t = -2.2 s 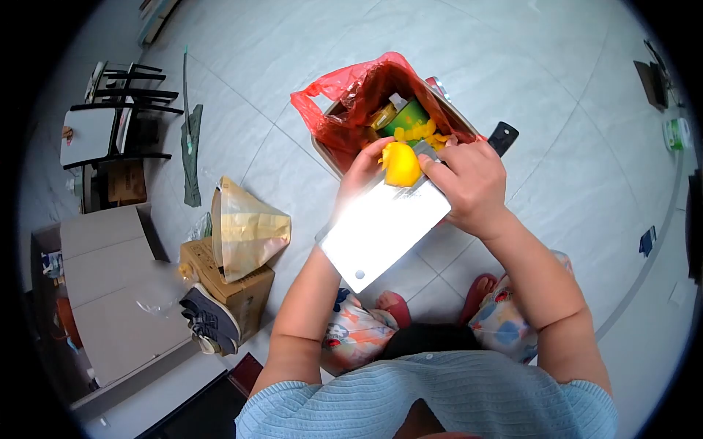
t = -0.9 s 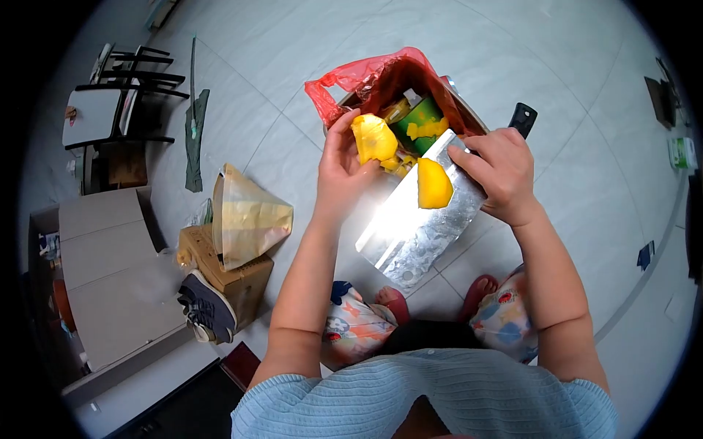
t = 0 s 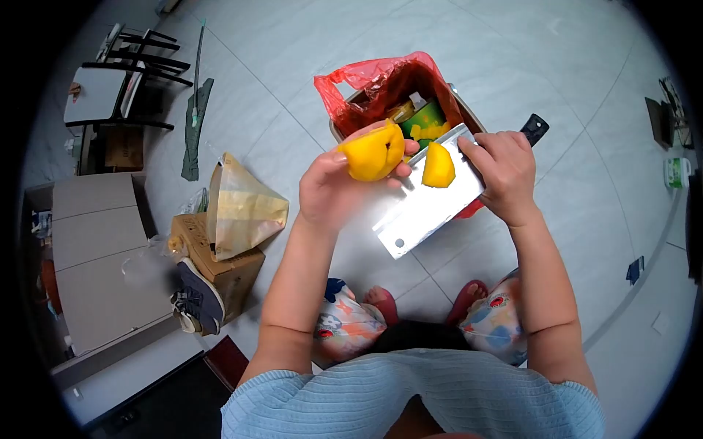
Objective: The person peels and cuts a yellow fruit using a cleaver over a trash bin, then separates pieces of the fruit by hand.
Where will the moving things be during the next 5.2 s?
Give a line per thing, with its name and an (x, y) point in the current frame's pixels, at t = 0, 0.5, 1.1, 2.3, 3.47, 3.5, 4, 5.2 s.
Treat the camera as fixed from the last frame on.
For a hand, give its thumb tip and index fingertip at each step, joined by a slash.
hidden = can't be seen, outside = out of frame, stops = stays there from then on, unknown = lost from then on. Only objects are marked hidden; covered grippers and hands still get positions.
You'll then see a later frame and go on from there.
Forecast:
steel cleaver with black handle: (439, 189) (443, 174) (436, 143) (411, 155) stops
peeled yellow fruit: (372, 151) (367, 148) (393, 174) (431, 182) hidden hidden (489, 137) (439, 116)
yellow fruit slice: (438, 166) (443, 151) (444, 123) (417, 134) (405, 132) (405, 132) (439, 124) hidden
left hand: (339, 155)/(389, 123) (345, 164)/(374, 115) (400, 194)/(401, 136) (439, 206)/(409, 140) (400, 137)/(400, 116) (400, 137)/(401, 117) (437, 139)/(433, 113) (672, 296)/outside
right hand: (469, 161)/(466, 144) (479, 159)/(472, 134) (477, 152)/(475, 110) (444, 145)/(409, 151) unknown

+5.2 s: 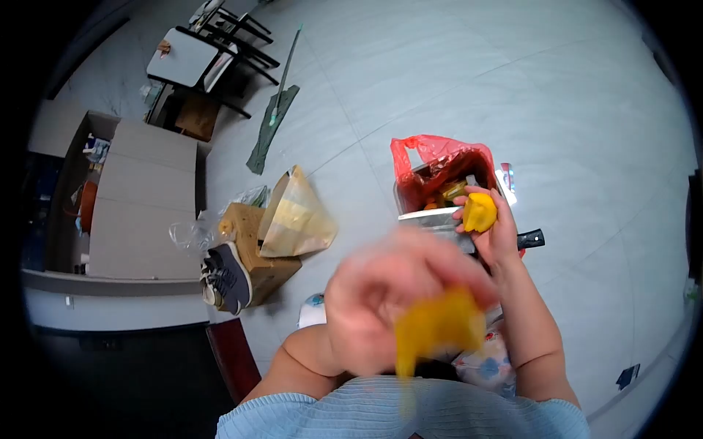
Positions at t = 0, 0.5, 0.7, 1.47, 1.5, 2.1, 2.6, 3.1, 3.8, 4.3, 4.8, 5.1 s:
peeled yellow fruit: (479, 213) (483, 204) (480, 207) (468, 211) (469, 211) (478, 214) (476, 212) (475, 215) (467, 214) (459, 221) (442, 210) (425, 199)
yellow fruit slice: (439, 327) (428, 234) (388, 309) (357, 403) (356, 405) (396, 415) (396, 409) hidden hidden hidden hidden hidden
left hand: (426, 366)/(430, 302) (419, 251)/(419, 202) (394, 322)/(387, 264) (354, 411)/(361, 363) (350, 413)/(362, 365) (399, 427)/(387, 379) (367, 423)/(369, 399) outside (460, 236)/(452, 195) (452, 238)/(454, 192) (440, 221)/(442, 188) (413, 208)/(433, 182)
right hand: (494, 190)/(467, 188) (500, 181)/(471, 177) (499, 186)/(470, 181) (485, 187)/(454, 186) (484, 188)/(454, 187) (495, 192)/(465, 189) (491, 189)/(462, 187) (491, 191)/(462, 190) (487, 193)/(459, 190) (482, 199)/(449, 203) (470, 217)/(459, 219) (473, 251)/(474, 225)

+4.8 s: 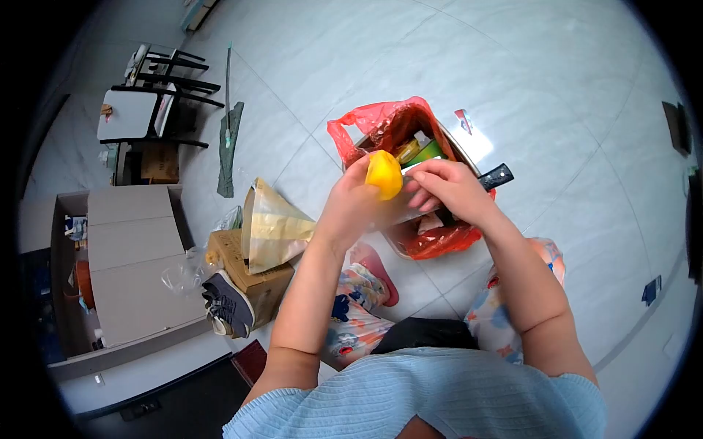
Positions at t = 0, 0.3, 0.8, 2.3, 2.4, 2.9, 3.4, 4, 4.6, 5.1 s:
steel cleaver with black handle: (415, 198) (415, 193) (413, 194) (357, 253) (358, 252) (357, 251) (373, 214) (371, 232) (380, 236) (394, 153)
peeled yellow fruit: (383, 176) (356, 171) (364, 173) (357, 179) (358, 180) (360, 183) (362, 180) (366, 186) (359, 174) (374, 333)
left hand: (380, 187)/(379, 154) (343, 183)/(362, 151) (350, 191)/(368, 152) (377, 188)/(369, 160) (379, 190)/(368, 159) (380, 191)/(365, 157) (371, 185)/(369, 162) (383, 197)/(387, 174) (374, 181)/(379, 165) (391, 330)/(402, 273)
right hand: (414, 174)/(407, 179) (435, 207)/(428, 181) (439, 204)/(426, 158) (399, 224)/(398, 190) (395, 225)/(397, 197) (396, 223)/(397, 195) (421, 192)/(417, 170) (412, 195)/(410, 178) (427, 193)/(416, 173) (462, 161)/(455, 130)

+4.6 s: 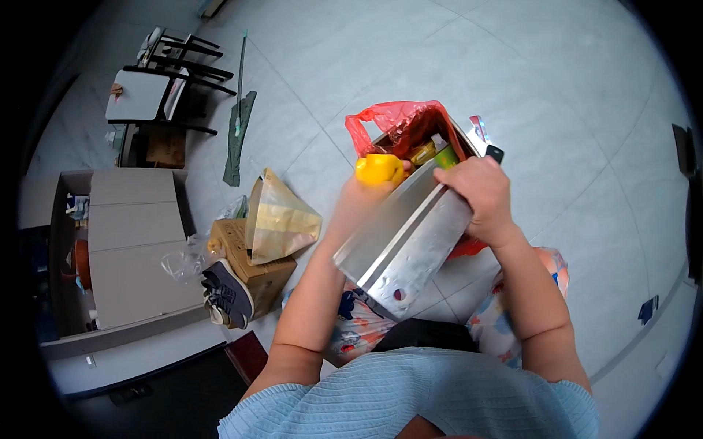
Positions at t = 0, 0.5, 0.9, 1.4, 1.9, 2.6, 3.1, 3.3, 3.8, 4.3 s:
steel cleaver with black handle: (411, 233) (409, 152) (380, 176) (387, 175) (389, 177) (386, 168) (423, 166) stops
peeled yellow fruit: (380, 170) (399, 330) (396, 344) (399, 321) (400, 277) (387, 201) (388, 195) (392, 190) (412, 190) (416, 186)
left hand: (395, 179)/(400, 163) (415, 329)/(432, 271) (396, 382)/(387, 345) (390, 368)/(382, 330) (393, 296)/(375, 269) (402, 227)/(398, 173) (398, 214)/(401, 166) (400, 210)/(396, 164) (421, 214)/(406, 170) (414, 207)/(402, 172)
right hand: (447, 195)/(439, 174) (480, 167)/(476, 135) (449, 188)/(442, 155) (459, 198)/(446, 156) (463, 191)/(445, 150) (446, 192)/(429, 153) (450, 198)/(435, 158) (443, 201)/(429, 159) (430, 206)/(421, 168) (434, 202)/(431, 165)

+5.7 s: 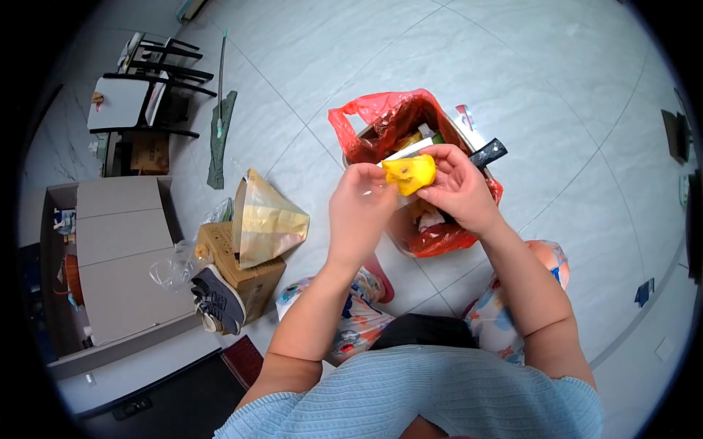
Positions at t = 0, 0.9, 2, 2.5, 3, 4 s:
peeled yellow fruit: (410, 173) (410, 170) (412, 175) (440, 374) (453, 411) (409, 179)
left hand: (394, 187)/(383, 172) (407, 191)/(392, 153) (399, 190)/(391, 156) (404, 355)/(393, 348) (386, 434)/outside (390, 191)/(375, 143)
right hand: (420, 191)/(420, 150) (440, 162)/(410, 145) (441, 165)/(409, 162) (467, 366)/(378, 302) (539, 414)/(417, 387) (449, 179)/(399, 125)

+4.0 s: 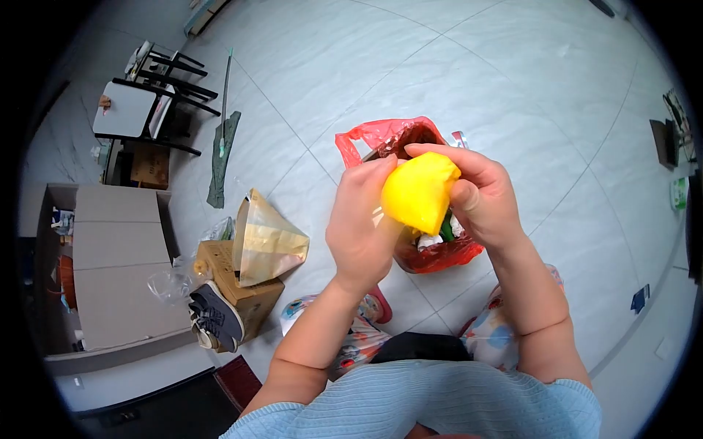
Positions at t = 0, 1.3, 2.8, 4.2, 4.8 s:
steel cleaver with black handle: (380, 217) (380, 217) (380, 217) (410, 222) (395, 253)
peeled yellow fruit: (420, 192) (483, 286) (395, 169) hidden (393, 172)
left hand: (402, 204)/(391, 162) (441, 291)/(426, 274) (394, 180)/(391, 157) (402, 195)/(387, 159) (406, 187)/(386, 157)
right hand: (455, 189)/(411, 147) (543, 286)/(441, 220) (412, 167)/(399, 146) (442, 192)/(440, 154) (422, 224)/(422, 192)

